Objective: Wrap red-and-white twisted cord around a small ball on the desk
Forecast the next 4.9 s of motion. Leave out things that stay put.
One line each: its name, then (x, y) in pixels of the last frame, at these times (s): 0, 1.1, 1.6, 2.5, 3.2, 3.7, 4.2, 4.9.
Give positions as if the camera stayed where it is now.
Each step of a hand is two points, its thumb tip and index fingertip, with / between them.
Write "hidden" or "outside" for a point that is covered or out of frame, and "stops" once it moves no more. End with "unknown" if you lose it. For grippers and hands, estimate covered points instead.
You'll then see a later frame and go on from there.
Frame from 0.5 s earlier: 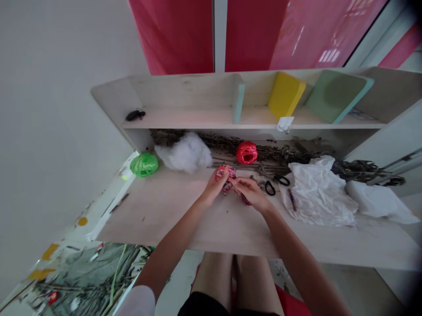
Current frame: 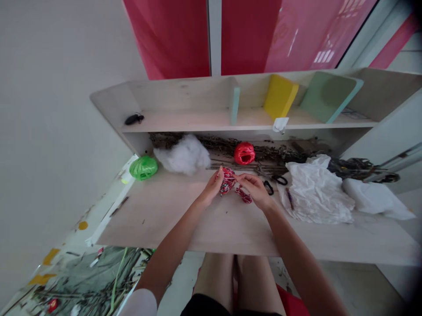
red-and-white cord ball: (227, 179) (217, 174) (215, 173) (223, 175) (226, 178) (220, 174) (222, 177) (222, 178)
loose red-and-white twisted cord: (244, 195) (241, 191) (240, 189) (238, 190) (235, 195) (234, 194) (235, 193) (241, 188)
left hand: (222, 169)/(232, 173) (203, 164)/(223, 165) (212, 166)/(219, 164) (214, 167)/(222, 167) (228, 173)/(228, 170) (220, 170)/(222, 168) (219, 168)/(223, 166) (224, 174)/(222, 169)
right hand: (236, 178)/(236, 183) (235, 177)/(236, 184) (236, 176)/(238, 183) (237, 175)/(238, 183) (232, 179)/(235, 191) (230, 180)/(229, 189) (230, 180)/(232, 189) (241, 176)/(241, 184)

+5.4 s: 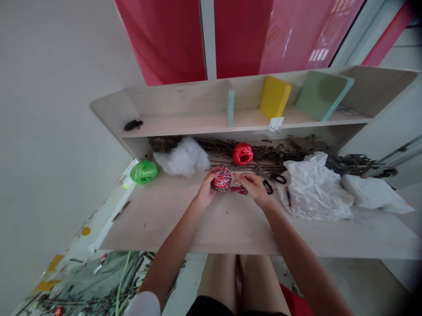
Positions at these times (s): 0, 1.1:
red-and-white cord ball: (222, 179) (212, 172)
left hand: (219, 174)/(220, 169) (203, 165)/(207, 161)

